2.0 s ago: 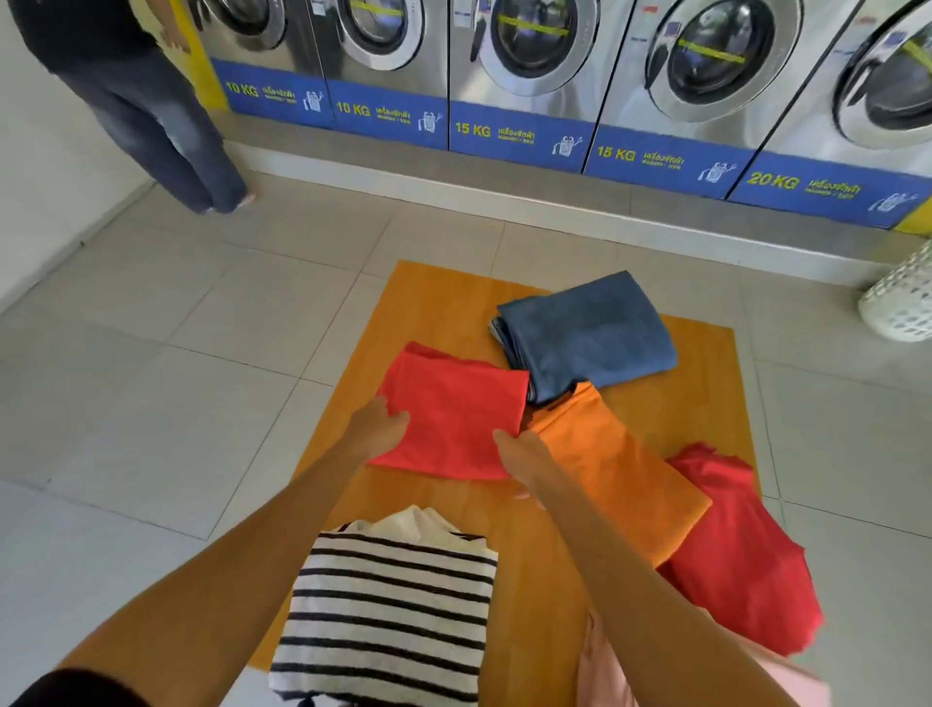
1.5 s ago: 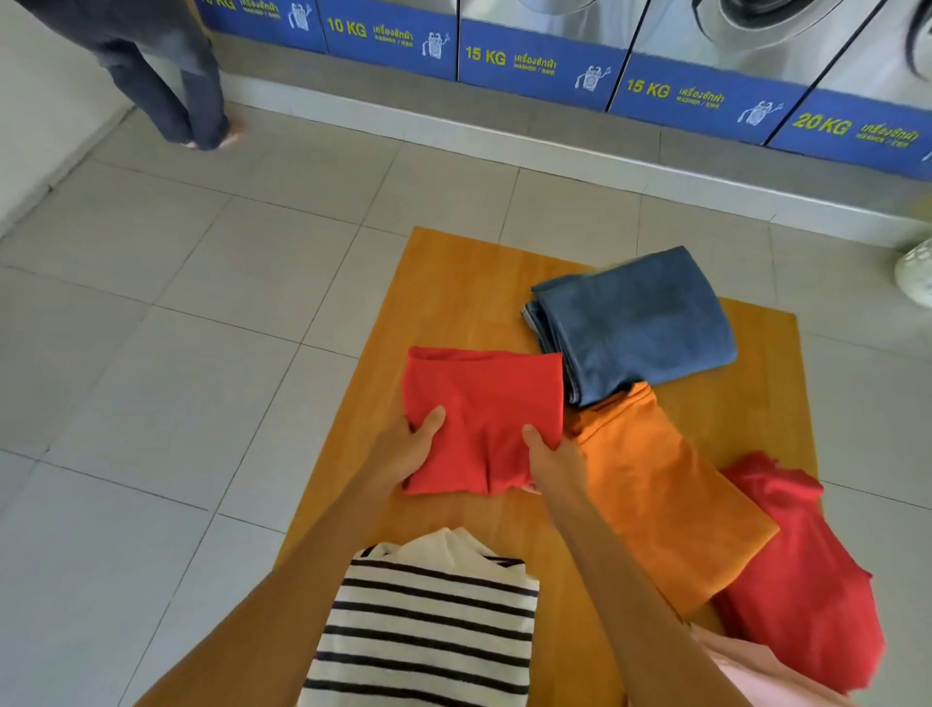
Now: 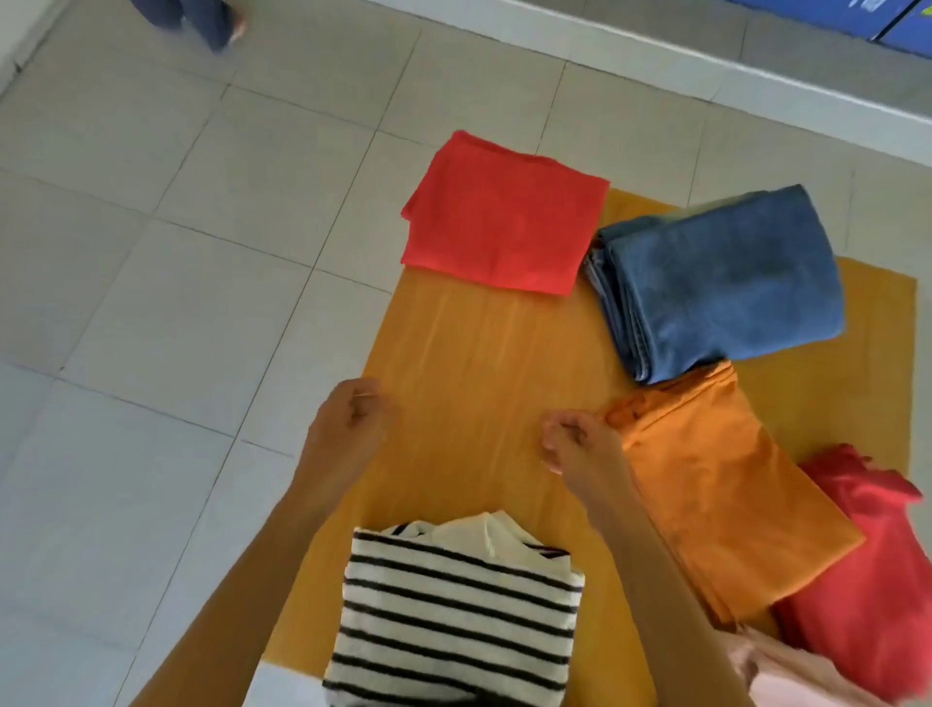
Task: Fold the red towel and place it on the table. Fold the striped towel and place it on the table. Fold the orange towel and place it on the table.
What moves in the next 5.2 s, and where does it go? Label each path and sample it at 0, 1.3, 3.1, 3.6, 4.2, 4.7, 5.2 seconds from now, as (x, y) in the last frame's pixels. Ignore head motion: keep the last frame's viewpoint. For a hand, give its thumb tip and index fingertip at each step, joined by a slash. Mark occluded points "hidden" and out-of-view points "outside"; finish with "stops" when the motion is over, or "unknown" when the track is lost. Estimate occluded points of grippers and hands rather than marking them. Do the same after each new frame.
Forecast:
black and white striped cloth: (459, 615) (468, 379) (461, 360) stops
orange folded cloth: (728, 490) (728, 490) (573, 545) (437, 601) (467, 572) (425, 515) (414, 511)
left hand: (385, 398)/(381, 386) (401, 315)/(386, 313) (507, 552)/(482, 493) unknown
right hand: (550, 424)/(543, 419) (549, 362)/(550, 344) (655, 554)/(644, 529) (429, 589)/(416, 543) (549, 562)/(530, 526) (511, 529)/(501, 526) (650, 562)/(631, 560)

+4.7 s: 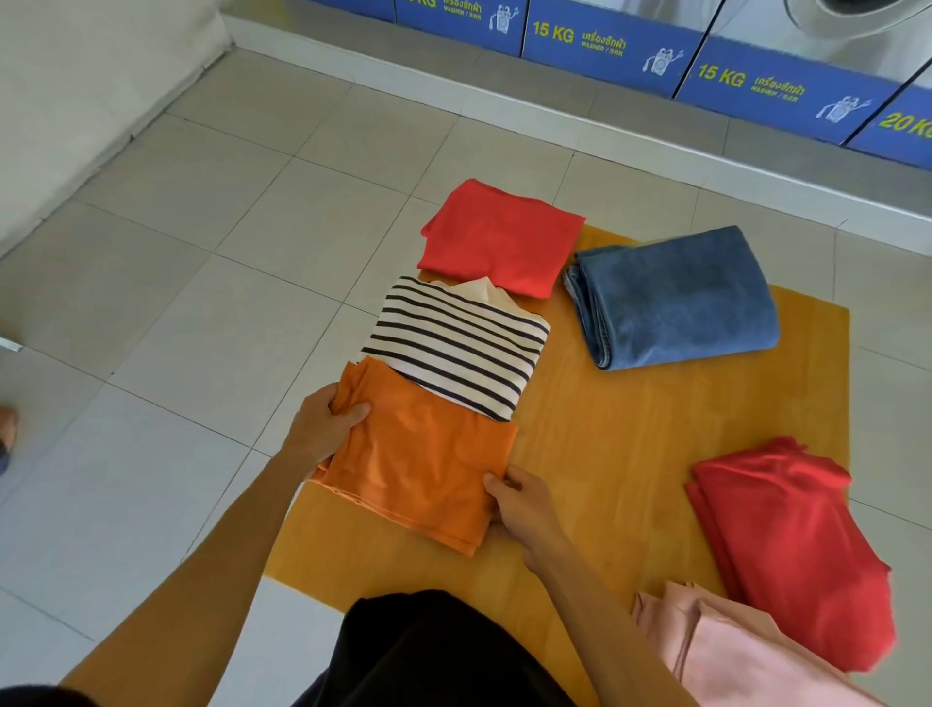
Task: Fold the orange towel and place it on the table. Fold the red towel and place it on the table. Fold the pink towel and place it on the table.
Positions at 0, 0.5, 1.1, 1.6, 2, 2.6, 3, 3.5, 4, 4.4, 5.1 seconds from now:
larger red folded cloth: (794, 547) (794, 547) (794, 547) (748, 532) (667, 492) (354, 568) (354, 558) (352, 558) (338, 550) stops
pink folded cloth: (743, 656) (743, 656) (743, 656) (743, 656) (743, 656) (743, 656) (743, 656) (743, 656) (743, 656) (743, 656) (671, 643)
left hand: (374, 400)/(352, 391) (496, 443)/(493, 404) (739, 502)/(736, 462) (730, 499)/(675, 487) (638, 469)/(615, 443) (294, 576)/(287, 517) (278, 568)/(283, 504) (274, 516)/(266, 491) (407, 561)/(424, 531) (608, 638)/(598, 603) (660, 623)/(611, 588)
right hand: (487, 471)/(480, 472) (599, 494)/(584, 494) (898, 664)/(906, 682) (803, 579)/(819, 595) (751, 510)/(729, 504) (415, 587)/(423, 571) (427, 576)/(435, 566) (437, 578)/(445, 570) (531, 606)/(524, 596) outside/(757, 706) (788, 677)/(775, 665)

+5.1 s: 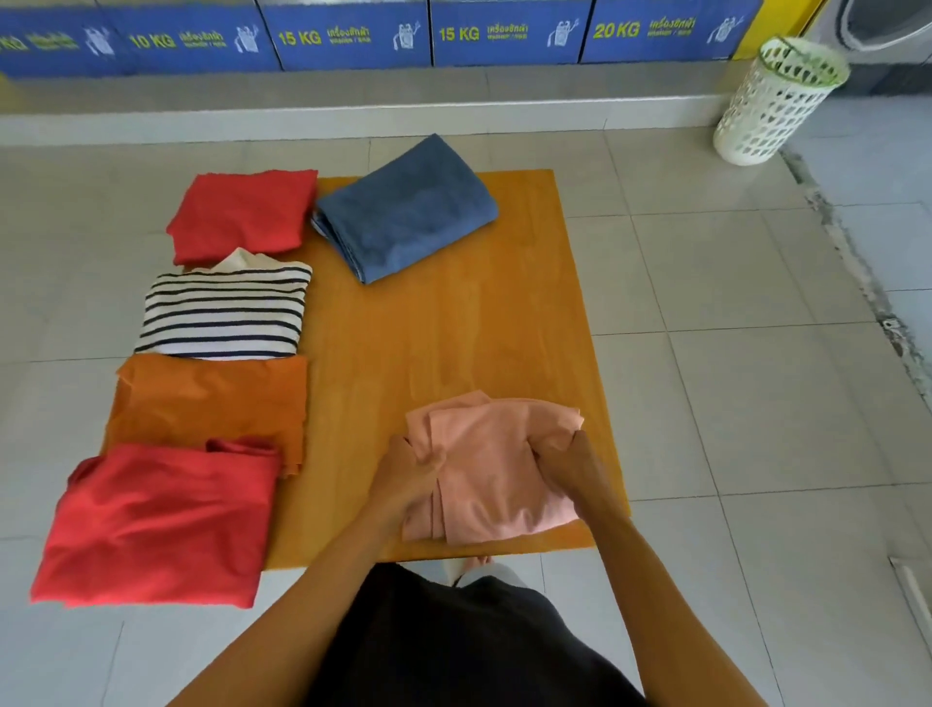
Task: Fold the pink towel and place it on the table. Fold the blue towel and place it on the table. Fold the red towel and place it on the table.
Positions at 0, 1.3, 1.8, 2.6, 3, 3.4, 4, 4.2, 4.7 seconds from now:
pink folded cloth: (491, 466) (433, 456) (433, 456) (433, 456) (432, 438) (395, 330) (396, 306) (388, 300) (384, 297)
left hand: (445, 444)/(416, 443) (362, 225)/(356, 246) (330, 211)/(318, 198) (327, 402)/(321, 398) (352, 390)/(344, 412) (302, 282)/(304, 302) (321, 284)/(303, 268) (305, 312)/(289, 288) (294, 415)/(281, 395)
right hand: (537, 432)/(546, 435) (429, 174)/(481, 159) (419, 199)/(472, 204) (479, 331)/(476, 341) (450, 375)/(468, 405) (426, 268)/(436, 302) (437, 281)/(448, 287) (444, 290)/(457, 292) (387, 388)/(395, 383)

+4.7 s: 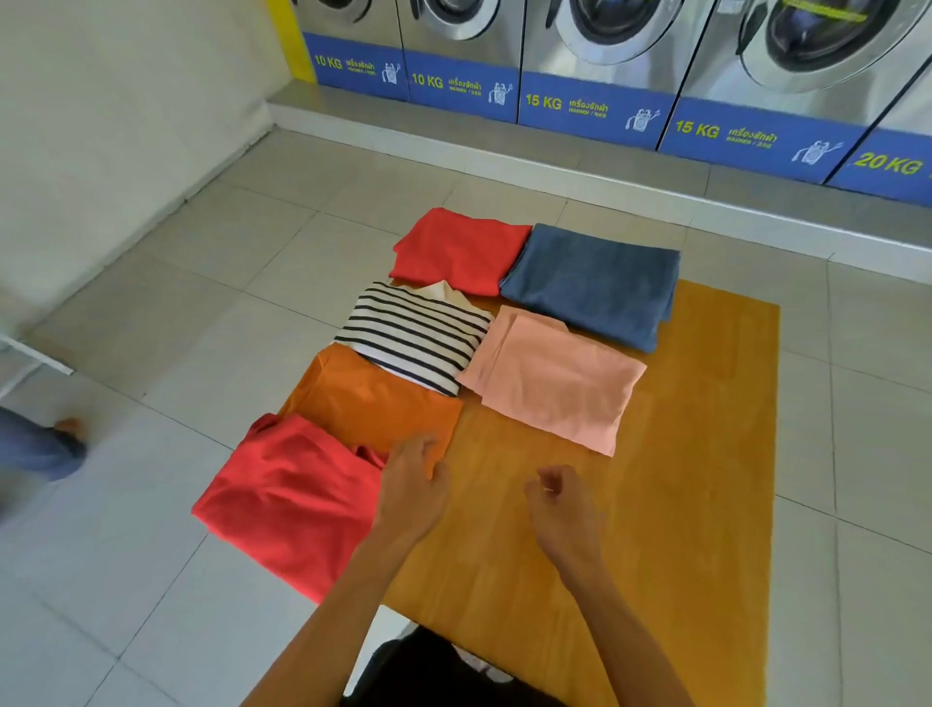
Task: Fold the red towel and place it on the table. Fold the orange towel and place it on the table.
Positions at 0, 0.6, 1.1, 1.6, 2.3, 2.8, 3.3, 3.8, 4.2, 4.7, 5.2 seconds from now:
orange folded cloth: (373, 407) (373, 407) (373, 407) (373, 407) (373, 407) (373, 407) (373, 407) (373, 407) (345, 458) (379, 317) (404, 329)
larger red folded cloth: (291, 500) (291, 500) (283, 507) (227, 494) (300, 292) (378, 271) (353, 272) (294, 269) stops
left hand: (443, 463)/(438, 436) (264, 452)/(264, 431) (247, 464)/(241, 473) (221, 449)/(239, 460) (303, 275)/(318, 291) (370, 283)/(368, 303) (365, 311)/(360, 323) (325, 399)/(310, 400) (322, 413)/(315, 412) (339, 268)/(343, 284) (367, 284)/(349, 296)
right hand: (533, 474)/(540, 470) (396, 526)/(410, 524) (320, 507)/(381, 497) (314, 500)/(344, 493) (416, 328)/(424, 313) (459, 327)/(481, 328) (455, 355)/(468, 359) (430, 453)/(446, 478) (411, 450)/(417, 466) (445, 296)/(461, 307) (464, 334)/(495, 341)

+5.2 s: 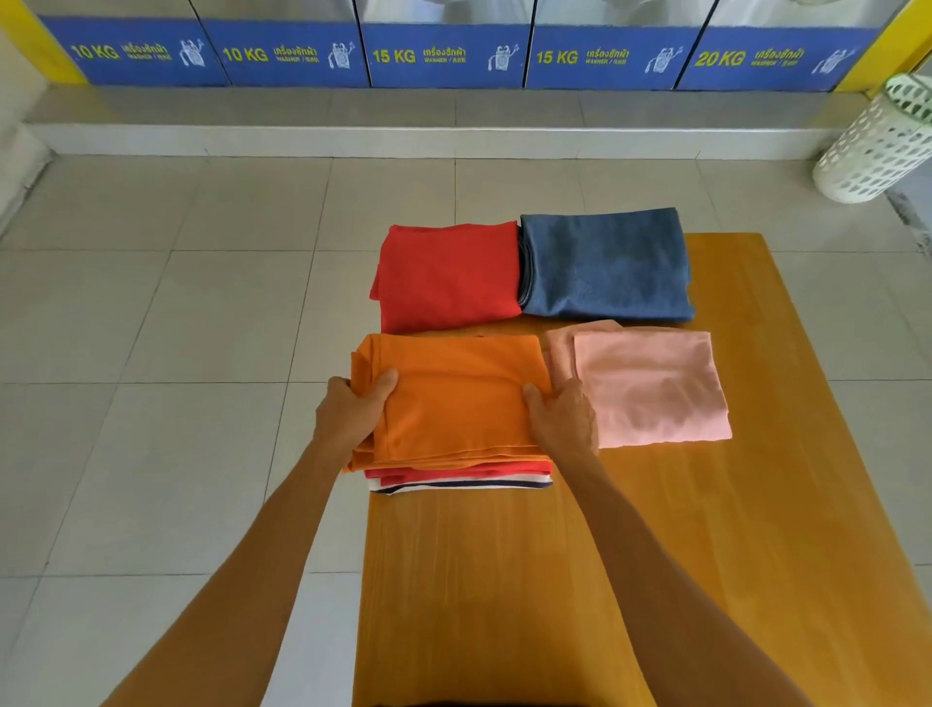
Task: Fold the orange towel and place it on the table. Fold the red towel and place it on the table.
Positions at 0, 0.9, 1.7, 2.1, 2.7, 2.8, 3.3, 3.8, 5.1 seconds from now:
small red folded cloth: (447, 276) (447, 276) (447, 276) (447, 276) (449, 275) (449, 277) (444, 316) (450, 328) (453, 468)
black and white striped cloth: (460, 484) (466, 348) (463, 390) (463, 390) (463, 390) (463, 390) (463, 390) hidden hidden
orange folded cloth: (454, 401) (458, 418) (455, 469) (454, 478) stops
larger red folded cloth: (459, 472) (469, 493) (496, 556) stops
left hand: (395, 367)/(359, 382) (398, 401)/(376, 413) (359, 423)/(378, 437) (362, 301)/(366, 319) (402, 273)/(381, 292) (404, 276)/(383, 291) (398, 285)/(390, 320) (372, 294)/(375, 296) (434, 473)/(418, 436)
right hand: (530, 382)/(555, 373) (526, 402)/(546, 416) (542, 428)/(559, 437) (506, 289)/(508, 293) (480, 262)/(525, 262) (483, 265)/(519, 273) (488, 307)/(500, 318) (526, 311)/(524, 306) (596, 519)/(586, 511)

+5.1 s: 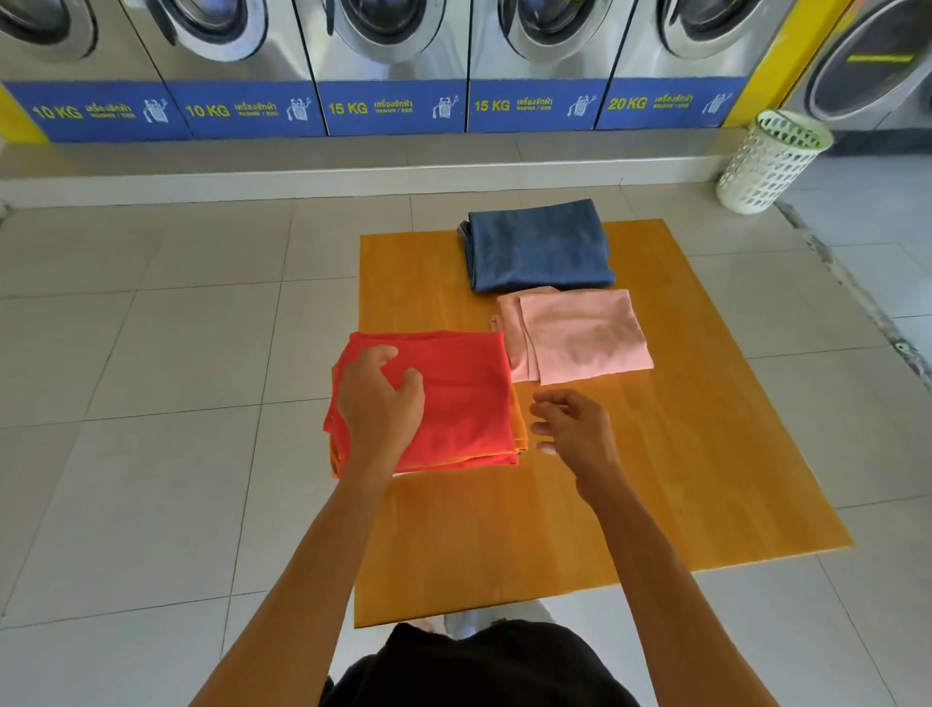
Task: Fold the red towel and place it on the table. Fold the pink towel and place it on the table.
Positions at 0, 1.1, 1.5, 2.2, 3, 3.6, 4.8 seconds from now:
pink folded cloth: (575, 335) (582, 345) (613, 366) (407, 374) (438, 394) (438, 392) (427, 390)
left hand: (412, 370)/(397, 349) (560, 298)/(528, 331) (575, 303)/(556, 333) (345, 323)/(319, 350) (374, 357)/(365, 364) (355, 386)/(338, 393) (383, 435)/(371, 437)
right hand: (544, 409)/(535, 403) (616, 303)/(625, 322) (661, 323)/(656, 350) (452, 339)/(460, 338) (483, 346)/(492, 353) (514, 358)/(525, 378) (489, 365)/(503, 377)

